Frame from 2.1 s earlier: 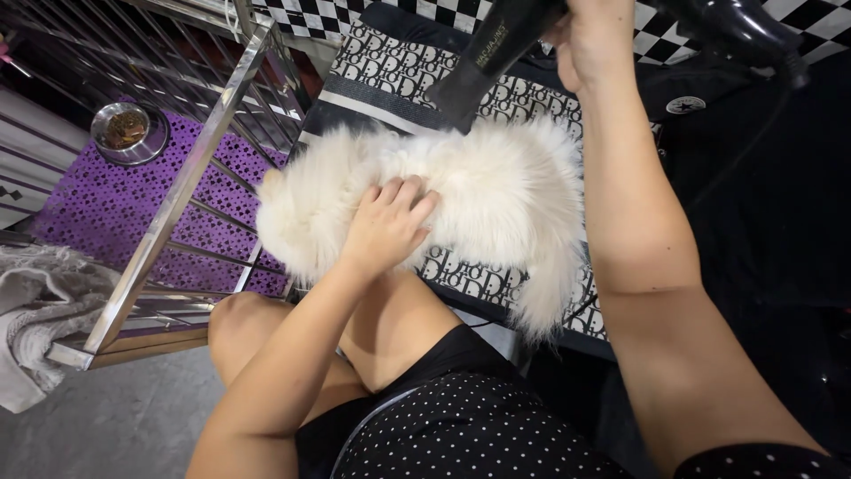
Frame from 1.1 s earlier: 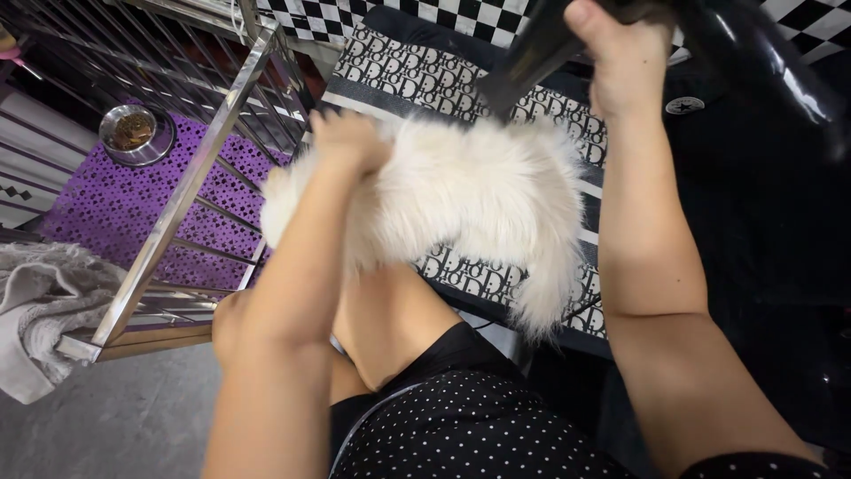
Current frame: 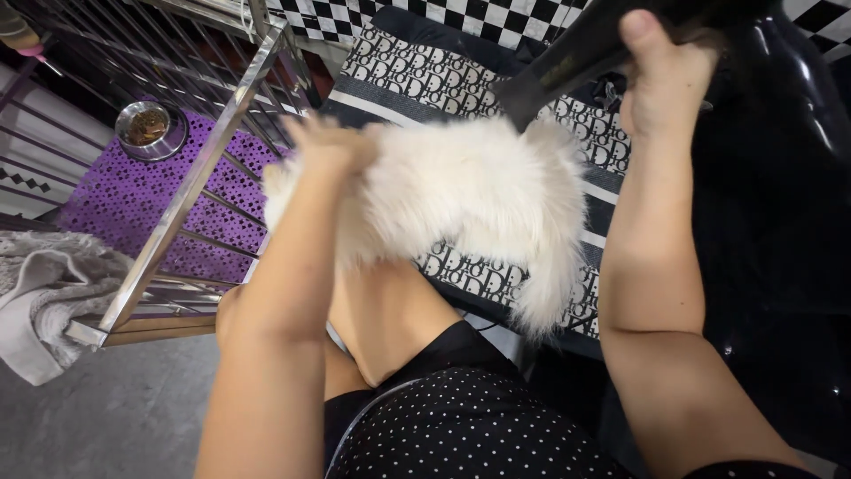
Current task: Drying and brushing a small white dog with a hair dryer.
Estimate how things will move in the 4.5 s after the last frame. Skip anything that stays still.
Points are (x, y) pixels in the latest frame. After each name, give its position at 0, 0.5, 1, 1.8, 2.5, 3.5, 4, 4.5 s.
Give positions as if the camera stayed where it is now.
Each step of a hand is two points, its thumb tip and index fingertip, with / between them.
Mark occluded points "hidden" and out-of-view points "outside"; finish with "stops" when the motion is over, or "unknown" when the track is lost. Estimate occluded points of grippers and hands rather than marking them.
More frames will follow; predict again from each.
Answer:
black hair dryer: (665, 11) (644, 15) (646, 23) (677, 23) (696, 29) (706, 36) stops
left hand: (376, 125)/(355, 124) (483, 200)/(451, 165) (514, 244)/(548, 224) (498, 186)/(484, 143) (451, 180)/(426, 140) (436, 148)/(402, 137) (510, 240)/(534, 191) (479, 172)/(456, 143)
right hand: (631, 22)/(649, 1) (611, 40)/(636, 7) (611, 48)/(638, 12) (664, 36)/(662, 11) (668, 44)/(680, 7) (694, 51)/(681, 17) (680, 48)/(670, 19) (698, 49)/(660, 34)

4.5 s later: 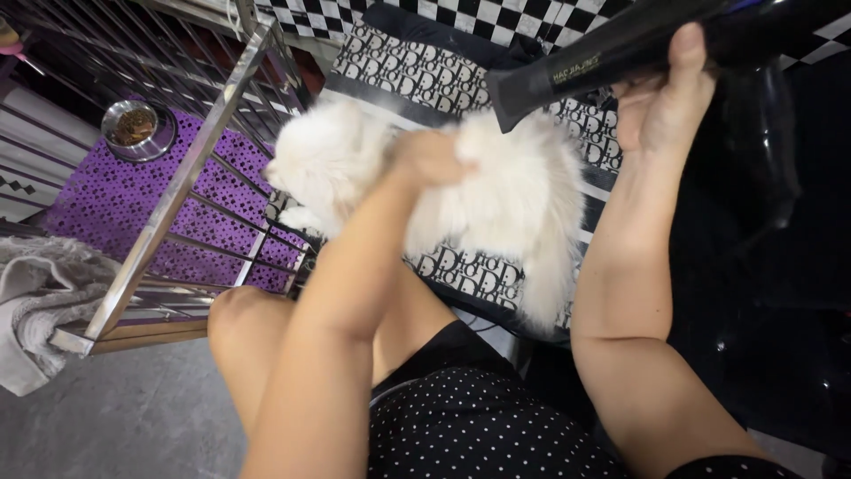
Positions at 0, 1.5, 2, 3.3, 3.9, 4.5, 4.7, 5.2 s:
black hair dryer: (711, 24) (723, 41) (735, 101) (749, 192) (751, 201) (733, 214) (740, 207) (743, 205)
left hand: (476, 169)/(451, 139) (505, 232)/(532, 195) (459, 245)/(487, 221) (438, 154)/(411, 100) (465, 254)/(460, 249) (466, 259)/(499, 234) (457, 234)/(458, 227) (457, 223)/(459, 185)
right hand: (700, 39)/(660, 23) (672, 72)/(689, 37) (681, 142)/(684, 111) (668, 226)/(702, 190) (656, 240)/(682, 190) (650, 246)/(691, 182) (655, 238)/(678, 207) (679, 239)/(709, 184)

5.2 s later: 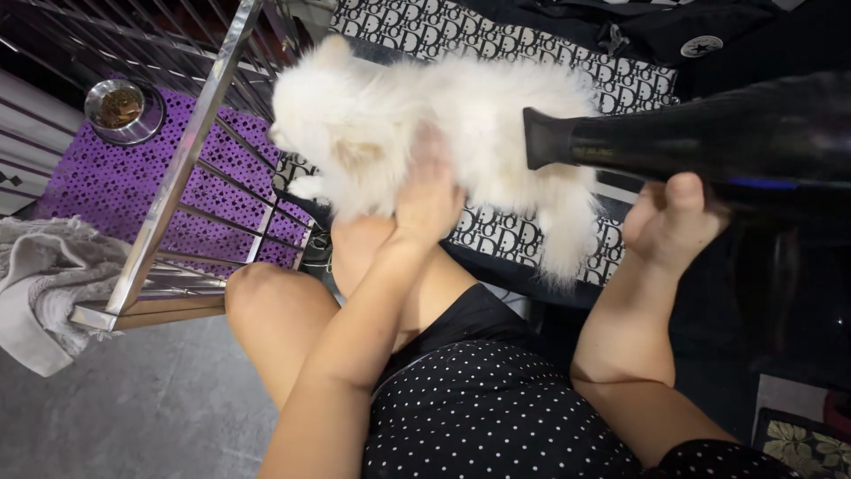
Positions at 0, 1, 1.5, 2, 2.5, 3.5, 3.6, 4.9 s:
black hair dryer: (751, 144) (798, 148) (812, 156) (769, 89) (797, 71) (771, 14) (783, 19) (733, 55)
left hand: (455, 193)/(455, 154) (489, 144)/(462, 87) (522, 269)/(558, 235) (392, 159)/(374, 85) (492, 149)/(468, 105) (465, 190)/(467, 183) (426, 108)/(428, 107) (401, 111)/(404, 104)
right hand: (686, 185)/(715, 126) (747, 179)/(768, 153) (772, 183)/(793, 141) (720, 138)/(717, 89) (738, 110)/(754, 83) (693, 56)/(723, 16) (703, 59)/(721, 16) (654, 95)/(677, 62)

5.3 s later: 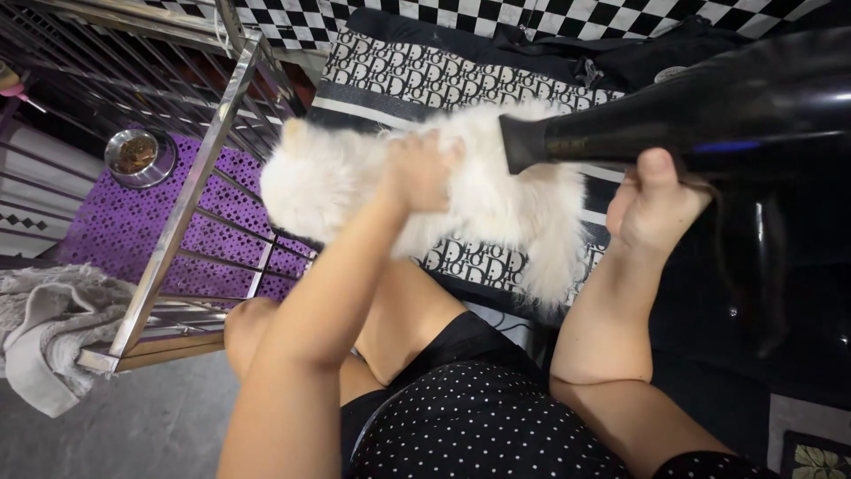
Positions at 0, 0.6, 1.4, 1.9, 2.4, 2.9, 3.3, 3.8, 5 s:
black hair dryer: (731, 117) (734, 119) (740, 137) (756, 154) (763, 154) (757, 156) (775, 171) (779, 177) (736, 197)
left hand: (455, 206)/(436, 170) (425, 233)/(432, 196) (445, 180)/(440, 154) (419, 244)/(414, 242) (472, 200)/(488, 168) (387, 139)/(372, 112) (535, 229)/(542, 171) (476, 171)/(462, 119) (464, 245)/(465, 230)
right hand: (654, 156)/(686, 116) (657, 161)/(682, 117) (663, 173)/(694, 135) (678, 187)/(712, 145) (682, 185)/(712, 151) (671, 187)/(701, 158) (712, 195)/(725, 158) (698, 205)/(721, 165) (624, 226)/(672, 181)

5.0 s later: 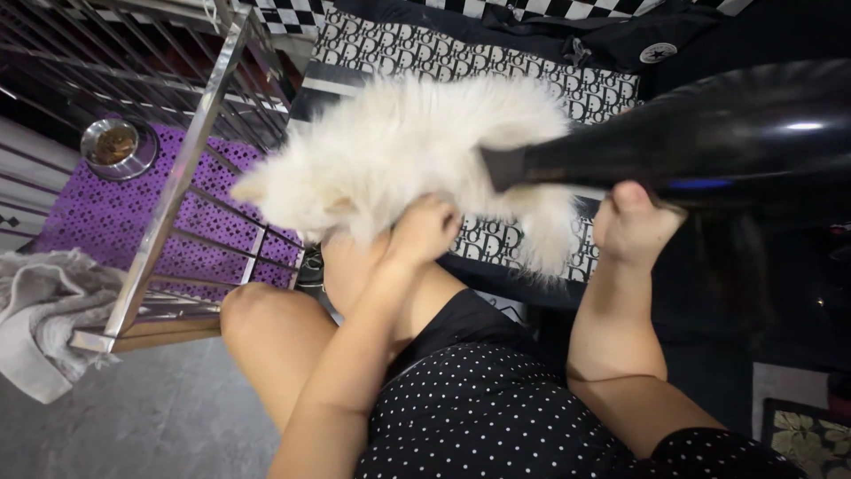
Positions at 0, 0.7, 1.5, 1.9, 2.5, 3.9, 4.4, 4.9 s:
black hair dryer: (725, 146) (681, 147) (620, 108) (685, 117) (701, 133) (830, 168) (818, 160) (816, 154)
left hand: (458, 222)/(459, 208) (445, 210)/(448, 202) (434, 197)/(438, 190) (434, 198)/(438, 192) (440, 211)/(433, 176) (494, 126)/(503, 126) (360, 88)/(380, 79) (338, 86)/(361, 76)
right hand: (618, 183)/(663, 137) (622, 193)/(642, 130) (561, 157)/(581, 98) (646, 157)/(668, 116) (663, 166)/(692, 132) (776, 187)/(782, 178) (752, 182)/(767, 162) (744, 180)/(757, 151)

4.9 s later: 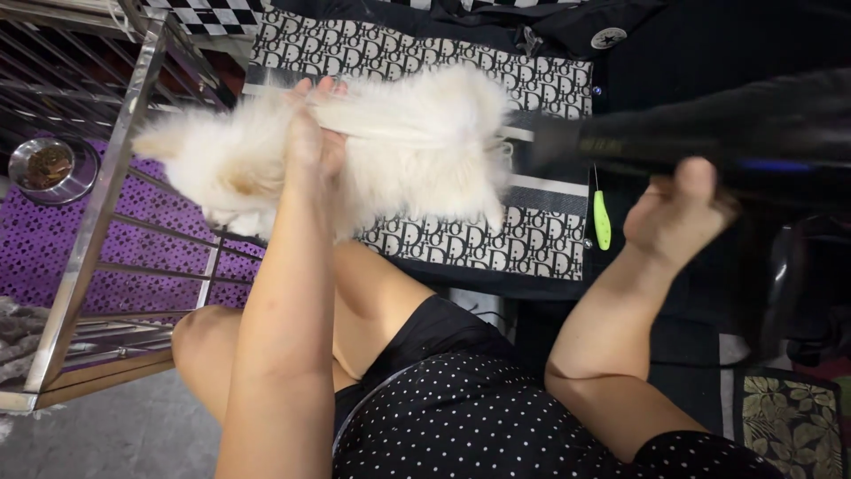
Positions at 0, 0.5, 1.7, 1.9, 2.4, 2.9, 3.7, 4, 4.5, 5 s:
black hair dryer: (771, 136) (771, 141) (716, 155) (707, 154) (738, 144) (767, 139) (768, 141) (760, 145) (716, 148) (655, 163)
left hand: (285, 92)/(310, 79) (423, 138)/(409, 94) (341, 105)/(374, 80) (339, 105)/(372, 79) (325, 92)/(362, 63) (466, 212)/(488, 160) (435, 126)/(400, 90) (495, 223)/(512, 174) (381, 201)/(354, 151) (390, 232)/(389, 215)
right hand: (704, 167)/(714, 135) (700, 169)/(698, 152) (644, 196)/(663, 122) (634, 204)/(660, 121) (664, 181)/(687, 130) (696, 173)/(717, 146) (686, 173)/(692, 167) (678, 179)/(704, 149) (644, 181)/(669, 138) (561, 201)/(601, 147)

